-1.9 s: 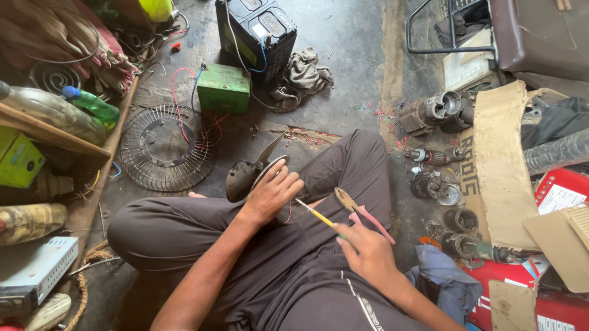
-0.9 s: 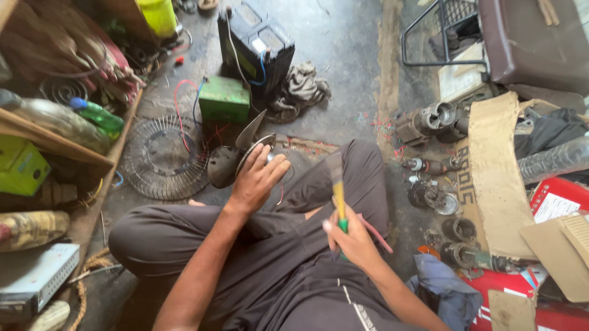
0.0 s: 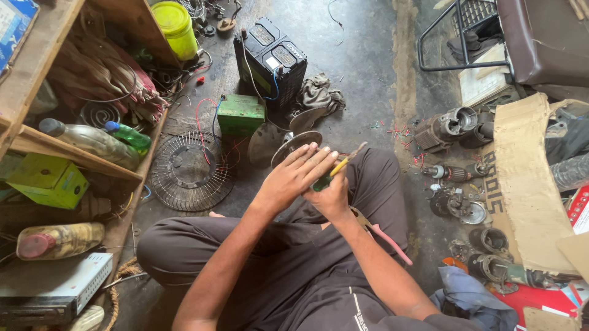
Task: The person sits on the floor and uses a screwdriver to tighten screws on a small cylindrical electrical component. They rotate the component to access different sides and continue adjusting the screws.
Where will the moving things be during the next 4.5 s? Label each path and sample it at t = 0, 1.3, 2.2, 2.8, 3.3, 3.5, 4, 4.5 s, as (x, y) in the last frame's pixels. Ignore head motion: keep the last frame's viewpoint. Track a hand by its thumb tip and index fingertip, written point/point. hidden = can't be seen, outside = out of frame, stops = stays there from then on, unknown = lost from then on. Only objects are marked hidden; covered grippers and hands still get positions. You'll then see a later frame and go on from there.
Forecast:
black cylindrical motor with fan blades: (294, 147) (233, 179) (244, 173) (251, 173) (249, 178) (250, 177) (252, 173) (257, 175)
green and yellow screwdriver: (335, 170) (289, 215) (286, 223) (291, 223) (289, 221) (290, 222) (293, 224) (295, 220)
left hand: (315, 177)/(335, 151) (235, 182)/(249, 170) (239, 178)/(256, 170) (247, 176)/(264, 172) (247, 175)/(262, 173) (248, 175)/(263, 173) (253, 176)/(265, 171) (260, 176)/(269, 175)
right hand: (302, 181)/(329, 159) (294, 228)/(298, 210) (295, 237)/(289, 222) (302, 238)/(297, 222) (301, 237)/(297, 222) (301, 237)/(296, 222) (303, 237)/(299, 222) (304, 236)/(304, 222)

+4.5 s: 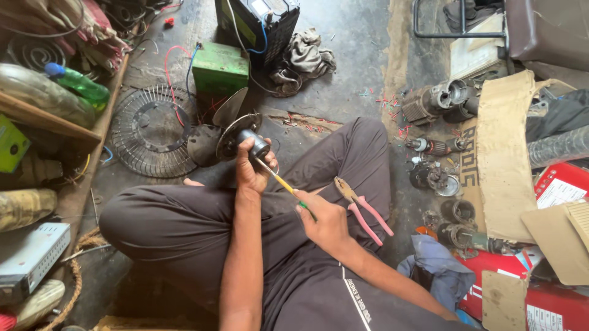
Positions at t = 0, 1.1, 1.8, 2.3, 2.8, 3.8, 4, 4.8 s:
black cylindrical motor with fan blades: (245, 139) (248, 140) (257, 136) (250, 137) (245, 130) (245, 126) (245, 122) (239, 129)
green and yellow screwdriver: (289, 189) (294, 190) (305, 193) (299, 183) (298, 180) (292, 174) (292, 168) (297, 171)
left hand: (249, 140)/(258, 139) (259, 139)/(271, 144) (262, 139)/(273, 140) (261, 136)/(269, 141) (258, 131)/(263, 135) (256, 124)/(271, 129) (254, 120)/(273, 125) (232, 127)/(257, 125)
right hand: (298, 206)/(298, 191) (305, 205)/(301, 190) (317, 196)/(307, 192) (307, 198)/(305, 185) (305, 186)/(300, 180) (300, 194)/(297, 176) (303, 176)/(297, 166) (307, 182)/(303, 169)

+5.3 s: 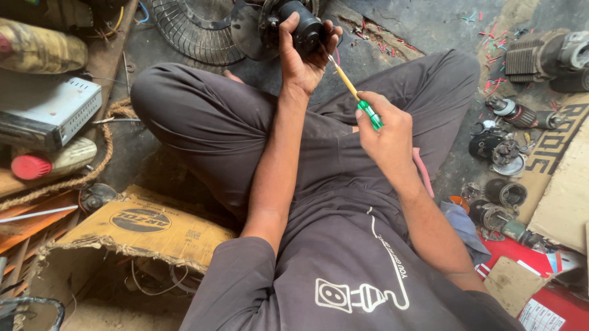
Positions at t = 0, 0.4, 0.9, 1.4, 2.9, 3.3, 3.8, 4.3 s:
black cylindrical motor with fan blades: (295, 22) (306, 12) (312, 29) (306, 38) (304, 52) (302, 47) (305, 42) (309, 43)
green and yellow screwdriver: (354, 93) (365, 98) (367, 113) (361, 116) (355, 119) (354, 114) (360, 115) (363, 113)
left hand: (291, 15)/(323, 22) (311, 20)/(328, 23) (311, 36)/(326, 37) (305, 40)/(328, 45) (303, 47)/(325, 49) (304, 46)/(325, 49) (309, 50)/(330, 45) (311, 49)/(334, 47)
right hand: (360, 111)/(361, 94) (370, 105)/(364, 99) (371, 121)/(364, 116) (364, 126)/(361, 119) (357, 133)/(358, 122) (358, 134)/(366, 118) (360, 140)/(367, 123) (363, 139)/(370, 123)

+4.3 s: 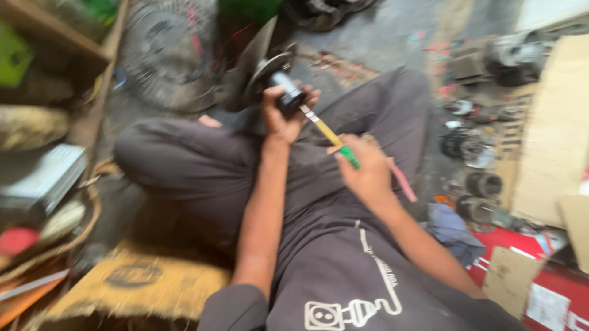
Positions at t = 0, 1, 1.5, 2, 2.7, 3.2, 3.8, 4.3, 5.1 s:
black cylindrical motor with fan blades: (275, 83) (269, 83) (271, 84) (278, 74) (286, 74) (305, 67) (311, 72) (296, 71) (341, 87)
green and yellow screwdriver: (331, 137) (322, 138) (323, 141) (350, 172) (356, 178) stops
pink-handled pliers: (391, 165) (391, 165) (391, 165) (391, 165) (389, 152) (349, 110) (350, 118) (428, 72) (416, 27)
left hand: (278, 87)/(298, 82) (272, 86)/(291, 83) (273, 86)/(292, 83) (263, 77)/(302, 76) (267, 72)/(313, 75) (282, 67)/(341, 71) (290, 75)/(337, 83) (306, 93)/(278, 67) (349, 111)/(353, 75)
right hand: (339, 159)/(342, 144) (331, 156)/(331, 142) (333, 154)/(334, 144) (363, 196)/(359, 179) (391, 166)/(387, 149) (352, 139)/(349, 131) (358, 146)/(356, 132) (417, 94)/(437, 82) (376, 22)/(384, 16)

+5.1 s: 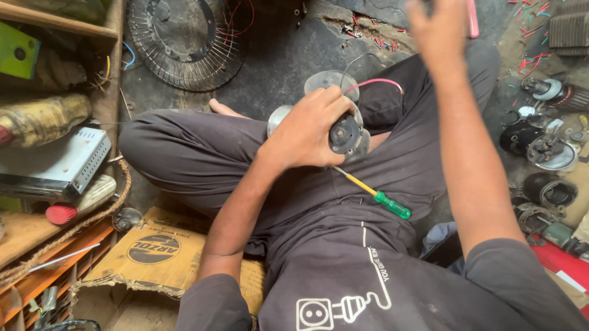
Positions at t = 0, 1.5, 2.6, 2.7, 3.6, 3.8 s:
black cylindrical motor with fan blades: (335, 121) (319, 116) (313, 120) (313, 120) (321, 120) (325, 117)
left hand: (343, 149)/(350, 110) (338, 141)/(347, 87) (342, 144)/(345, 96) (342, 145)/(344, 97) (344, 141)/(350, 97) (350, 140)/(354, 96)
right hand: (413, 5)/outside (402, 59)/(407, 61) (340, 135)/(339, 128) (338, 137)/(337, 131) (343, 136)/(341, 131) (348, 137)/(351, 131)

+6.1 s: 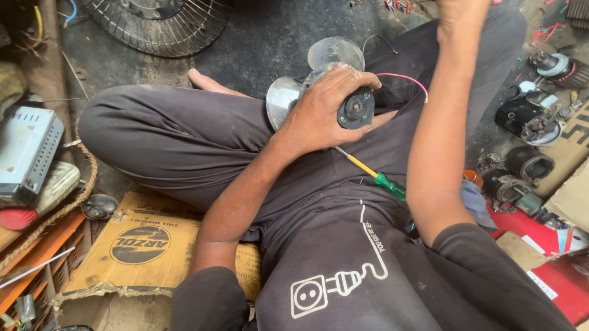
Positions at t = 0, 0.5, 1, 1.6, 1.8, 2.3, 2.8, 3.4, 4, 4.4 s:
black cylindrical motor with fan blades: (341, 99) (345, 105) (343, 117) (335, 129) (330, 130) (323, 147) (326, 154) (335, 158) (330, 160) (327, 158)
green and yellow screwdriver: (372, 173) (372, 173) (372, 173) (372, 173) (372, 173) (372, 173) (372, 173) (410, 190) (449, 150) (440, 147)
left hand: (378, 120)/(375, 83) (369, 137)/(381, 81) (370, 145)/(383, 74) (367, 159)/(382, 94) (358, 161)/(373, 101) (344, 161)/(366, 119) (349, 169)/(355, 133) (358, 167)/(360, 150) (350, 170)/(354, 155) (350, 168)/(354, 152)

